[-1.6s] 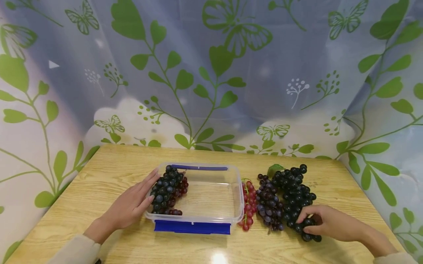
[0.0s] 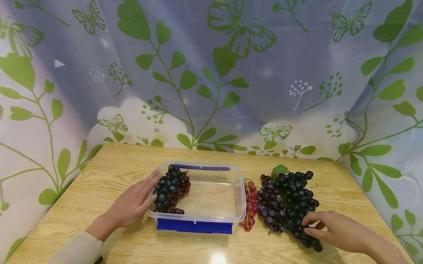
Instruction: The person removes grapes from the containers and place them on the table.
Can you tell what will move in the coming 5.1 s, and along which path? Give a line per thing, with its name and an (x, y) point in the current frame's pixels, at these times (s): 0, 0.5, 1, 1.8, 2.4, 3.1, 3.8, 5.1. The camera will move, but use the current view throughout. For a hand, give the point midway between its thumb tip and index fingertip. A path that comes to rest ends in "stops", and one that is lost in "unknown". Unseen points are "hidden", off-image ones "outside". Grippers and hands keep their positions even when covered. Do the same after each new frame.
small blue-black grape bunch: (168, 188) (168, 188) (168, 188) (168, 188) (168, 188) (168, 188) (165, 193) (178, 189)
right hand: (300, 224) (299, 213) (293, 194) (250, 177) (211, 172) (176, 184) (166, 186) (180, 174)

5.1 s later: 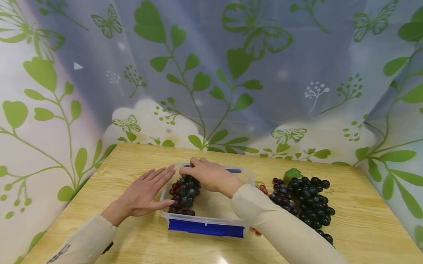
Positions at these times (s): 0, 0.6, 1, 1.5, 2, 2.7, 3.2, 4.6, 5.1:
small blue-black grape bunch: (189, 190) (214, 177) (247, 171) (304, 172) (343, 191) (343, 209) (340, 211) (338, 217) (338, 217)
right hand: (192, 175) (212, 165) (246, 161) (302, 164) (342, 186) (344, 203) (338, 209) (328, 209) (325, 195)

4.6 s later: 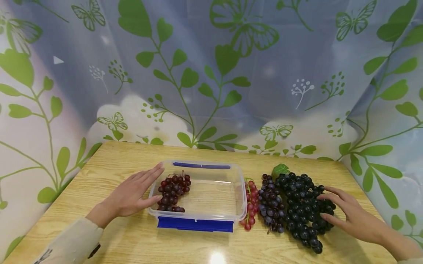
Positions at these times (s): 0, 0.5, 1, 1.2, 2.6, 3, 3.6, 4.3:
right hand: (314, 203) (310, 190) (294, 181) unknown

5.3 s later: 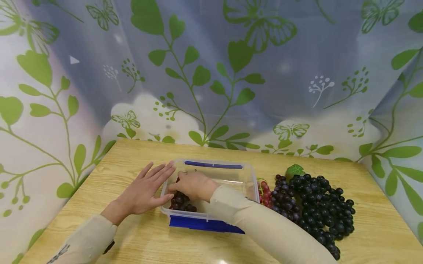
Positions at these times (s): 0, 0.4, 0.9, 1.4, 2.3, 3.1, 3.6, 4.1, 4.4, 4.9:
dark red grape bunch: (181, 197) (185, 193) (195, 188) (201, 184) (258, 169) (338, 182) (357, 200) (362, 208) (368, 213) (360, 216)
right hand: (182, 191) (189, 188) (199, 182) (205, 174) (265, 163) (342, 178) (360, 196) (370, 207) (374, 210) (365, 218)

